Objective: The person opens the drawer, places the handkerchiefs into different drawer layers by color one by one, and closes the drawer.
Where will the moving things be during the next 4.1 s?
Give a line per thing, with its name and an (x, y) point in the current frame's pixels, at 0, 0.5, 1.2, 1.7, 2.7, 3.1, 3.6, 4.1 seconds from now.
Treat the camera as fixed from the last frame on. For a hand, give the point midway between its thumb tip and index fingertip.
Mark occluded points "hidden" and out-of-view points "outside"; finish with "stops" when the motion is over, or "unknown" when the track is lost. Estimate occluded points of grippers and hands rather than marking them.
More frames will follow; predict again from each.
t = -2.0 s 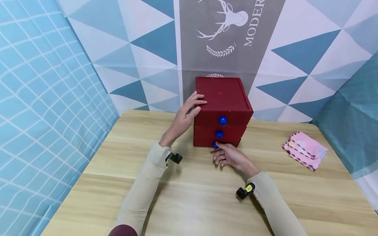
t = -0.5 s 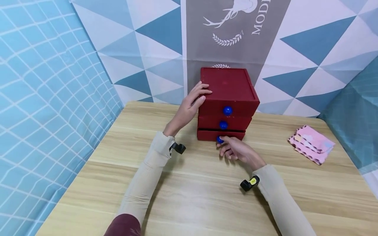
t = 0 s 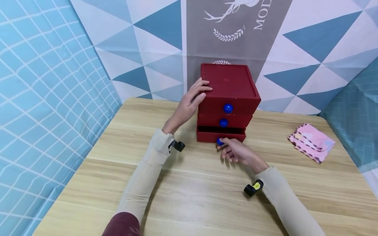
red plastic drawer with blue knob: (221, 135) (222, 137) (222, 142) (222, 147) (222, 157) stops
right hand: (216, 146) (216, 151) (217, 160) (217, 170) (217, 190) (228, 208) (271, 167) (302, 128)

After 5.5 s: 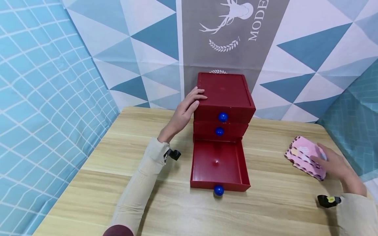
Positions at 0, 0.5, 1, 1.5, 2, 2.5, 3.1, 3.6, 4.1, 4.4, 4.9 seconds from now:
folded pink handkerchief: (307, 157) (305, 158) (304, 159) (308, 153) (312, 149) (315, 144) (314, 141) (309, 139) (300, 140) (295, 141) (280, 145)

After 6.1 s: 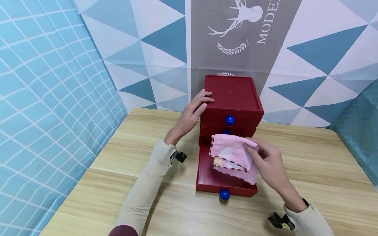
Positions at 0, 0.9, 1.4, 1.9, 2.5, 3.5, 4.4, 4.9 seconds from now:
red plastic drawer with blue knob: (224, 180) (224, 180) (224, 180) (224, 180) (224, 189) (224, 177) (223, 164) (225, 154)
folded pink handkerchief: (234, 157) (222, 167) stops
right hand: (242, 146) (225, 156) (231, 152) (231, 169) (220, 209) (223, 190) (219, 176) (222, 165)

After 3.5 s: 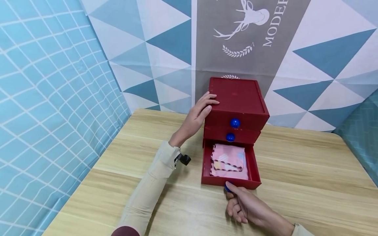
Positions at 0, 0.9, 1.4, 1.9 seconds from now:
red plastic drawer with blue knob: (230, 180) (229, 167) (230, 158) hidden
right hand: (227, 194) (223, 179) (226, 168) unknown

